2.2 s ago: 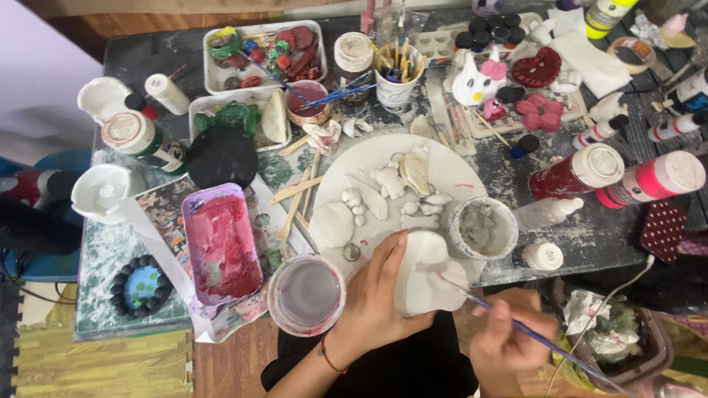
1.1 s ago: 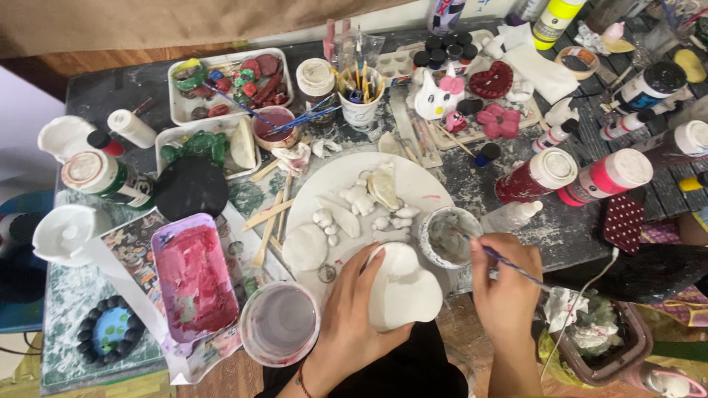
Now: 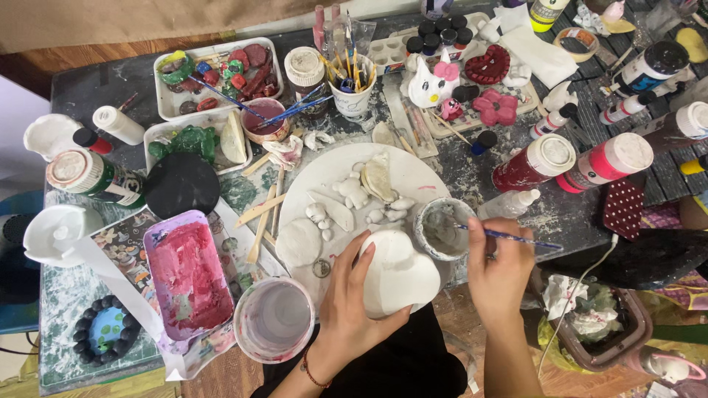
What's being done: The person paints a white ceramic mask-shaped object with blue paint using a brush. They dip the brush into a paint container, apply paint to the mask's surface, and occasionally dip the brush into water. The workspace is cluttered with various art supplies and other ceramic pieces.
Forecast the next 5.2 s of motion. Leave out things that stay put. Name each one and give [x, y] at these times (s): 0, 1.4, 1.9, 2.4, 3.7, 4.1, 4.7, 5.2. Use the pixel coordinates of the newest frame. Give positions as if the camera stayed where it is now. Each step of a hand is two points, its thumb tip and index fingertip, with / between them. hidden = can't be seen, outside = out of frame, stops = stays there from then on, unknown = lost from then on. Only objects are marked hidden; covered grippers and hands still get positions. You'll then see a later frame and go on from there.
white heart-shaped clay piece: [397, 275] [398, 275] [398, 276] [398, 275] [396, 256] [393, 274] stops
blue-handled paintbrush: [500, 235] [482, 257] [492, 270] [527, 257] [382, 309] [501, 305] [461, 321] [447, 327]
left hand: [407, 305]/[368, 244] [406, 302]/[368, 244] [407, 304]/[368, 244] [408, 304]/[367, 242] [395, 293]/[371, 239] [409, 310]/[353, 247] [411, 310]/[353, 259] [411, 311]/[352, 258]
right hand: [472, 222]/[482, 233] [451, 235]/[463, 242] [464, 240]/[475, 249] [548, 246]/[537, 255] [341, 303]/[352, 297] [492, 296]/[504, 298] [436, 301]/[449, 302] [428, 305]/[435, 308]

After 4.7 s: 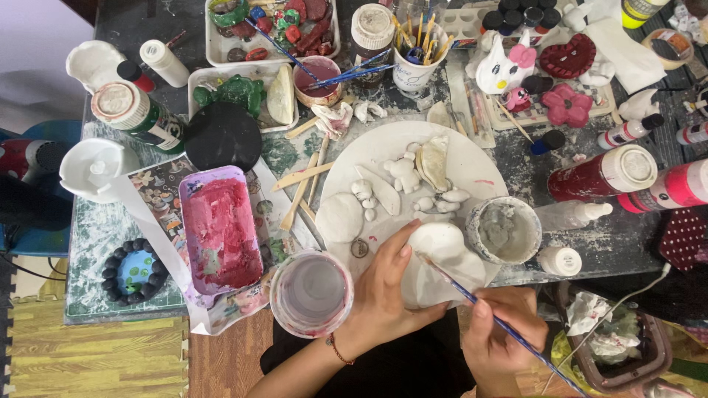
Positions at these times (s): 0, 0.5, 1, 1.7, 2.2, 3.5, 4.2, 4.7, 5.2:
blue-handled paintbrush: [503, 325] [486, 327] [483, 329] [490, 323] [508, 325] [518, 317] [497, 325] [501, 326] [492, 317]
right hand: [478, 300]/[491, 303] [468, 302]/[475, 306] [462, 307]/[473, 315] [469, 299]/[485, 306] [477, 296]/[502, 298] [483, 282]/[505, 291] [466, 290]/[492, 297] [465, 289]/[492, 295] [461, 286]/[484, 291]

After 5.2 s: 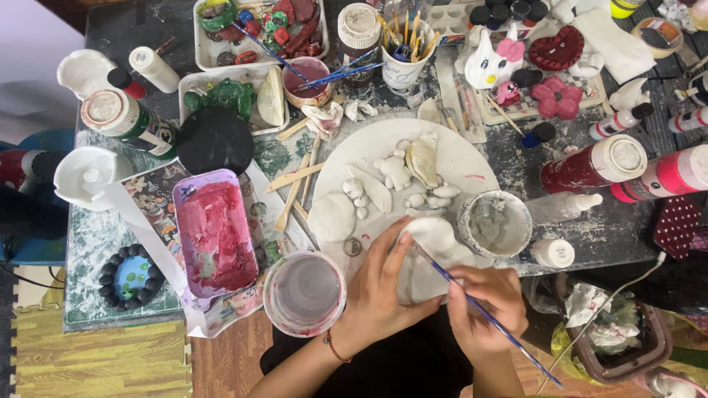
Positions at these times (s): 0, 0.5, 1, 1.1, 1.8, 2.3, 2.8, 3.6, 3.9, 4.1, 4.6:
blue-handled paintbrush: [485, 312] [500, 320] [483, 311] [489, 318] [482, 321] [493, 325] [486, 327] [477, 325] [458, 337] [418, 333] [389, 314]
left hand: [441, 297]/[403, 233] [441, 296]/[404, 232] [441, 297]/[403, 231] [441, 296]/[403, 232] [442, 297]/[405, 231] [442, 297]/[405, 231] [442, 298]/[405, 232] [441, 297]/[404, 233] [442, 297]/[400, 228] [419, 279]/[403, 226] [414, 275]/[403, 224]
right hand: [454, 281]/[476, 285] [464, 283]/[473, 292] [454, 276]/[464, 287] [458, 276]/[476, 286] [460, 289]/[471, 302] [469, 296]/[498, 304] [461, 293]/[482, 304] [458, 294]/[476, 305] [458, 344]/[479, 339] [375, 314]/[397, 312] [343, 298]/[371, 296]

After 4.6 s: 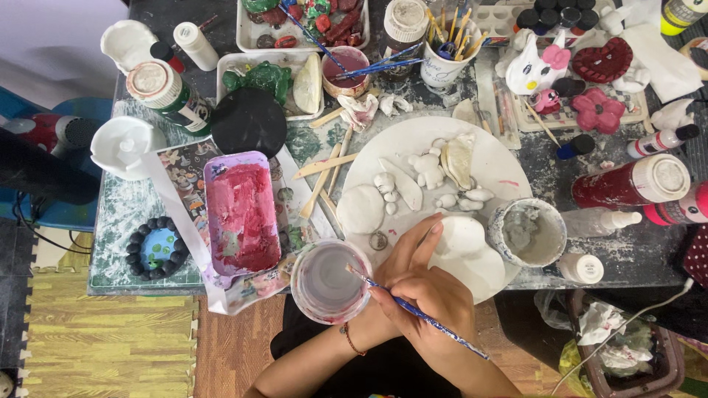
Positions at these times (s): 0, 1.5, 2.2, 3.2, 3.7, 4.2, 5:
blue-handled paintbrush: [417, 313] [518, 336] [538, 337] [543, 312] [579, 328] [587, 335] [592, 341]
left hand: [441, 277]/[438, 225] [466, 301]/[432, 233] stops
right hand: [371, 292]/[400, 293] [496, 298]/[523, 311] [508, 299]/[531, 311] [505, 281]/[517, 293] [547, 284]/[565, 297] [557, 285]/[571, 302] [556, 293]/[578, 309]

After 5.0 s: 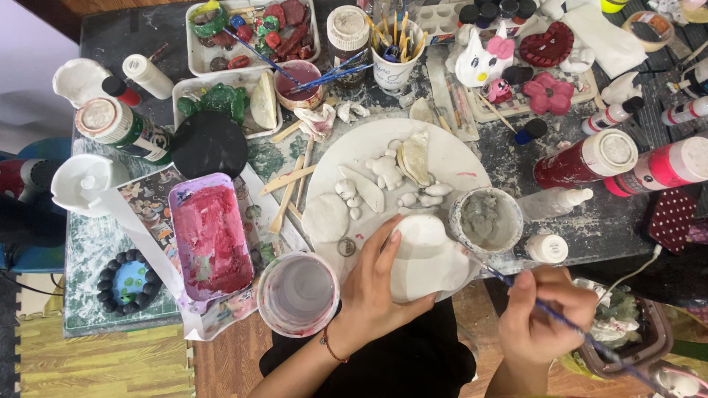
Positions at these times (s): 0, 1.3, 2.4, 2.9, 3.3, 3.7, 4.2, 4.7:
white heart-shaped clay piece: [426, 259] [425, 259] [426, 259] [427, 261] [425, 272] [427, 275] [429, 298] [426, 310]
blue-handled paintbrush: [555, 316] [555, 315] [515, 325] [522, 310] [477, 284] [473, 278] [507, 302] [499, 287]
left hand: [435, 292]/[396, 232] [432, 290]/[394, 231] [433, 292]/[395, 230] [435, 295]/[395, 231] [436, 312]/[398, 244] [434, 312]/[405, 252] [353, 306]/[376, 217] [387, 340]/[443, 267]
right hand: [519, 275]/[540, 288] [521, 270]/[535, 283] [494, 287]/[502, 297] [500, 299]/[492, 280] [428, 325]/[467, 307] [440, 308]/[464, 286] [453, 328]/[492, 328] [446, 332]/[484, 315]

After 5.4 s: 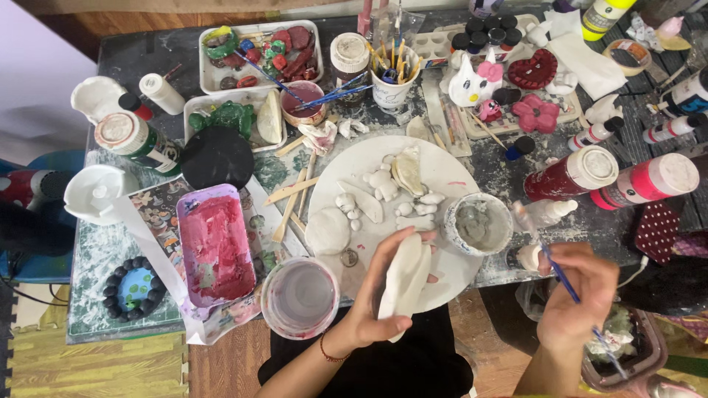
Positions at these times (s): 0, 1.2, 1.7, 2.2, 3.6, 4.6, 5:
white heart-shaped clay piece: [405, 283] [409, 280] [409, 279] [408, 279] [386, 242] [404, 275] [409, 281]
blue-handled paintbrush: [565, 284] [516, 235] [538, 239] [549, 242] [384, 302] [548, 295] [506, 285]
left hand: [406, 324]/[410, 228] [405, 328]/[407, 220] [405, 327]/[405, 220] [404, 326]/[404, 220] [348, 278]/[385, 209] [415, 326]/[408, 222] [421, 346]/[415, 227]
right hand: [594, 284]/[565, 264] [494, 228]/[499, 225] [501, 226]/[502, 224] [514, 227]/[514, 226] [348, 304]/[349, 285] [529, 285]/[524, 289] [500, 279]/[497, 286]

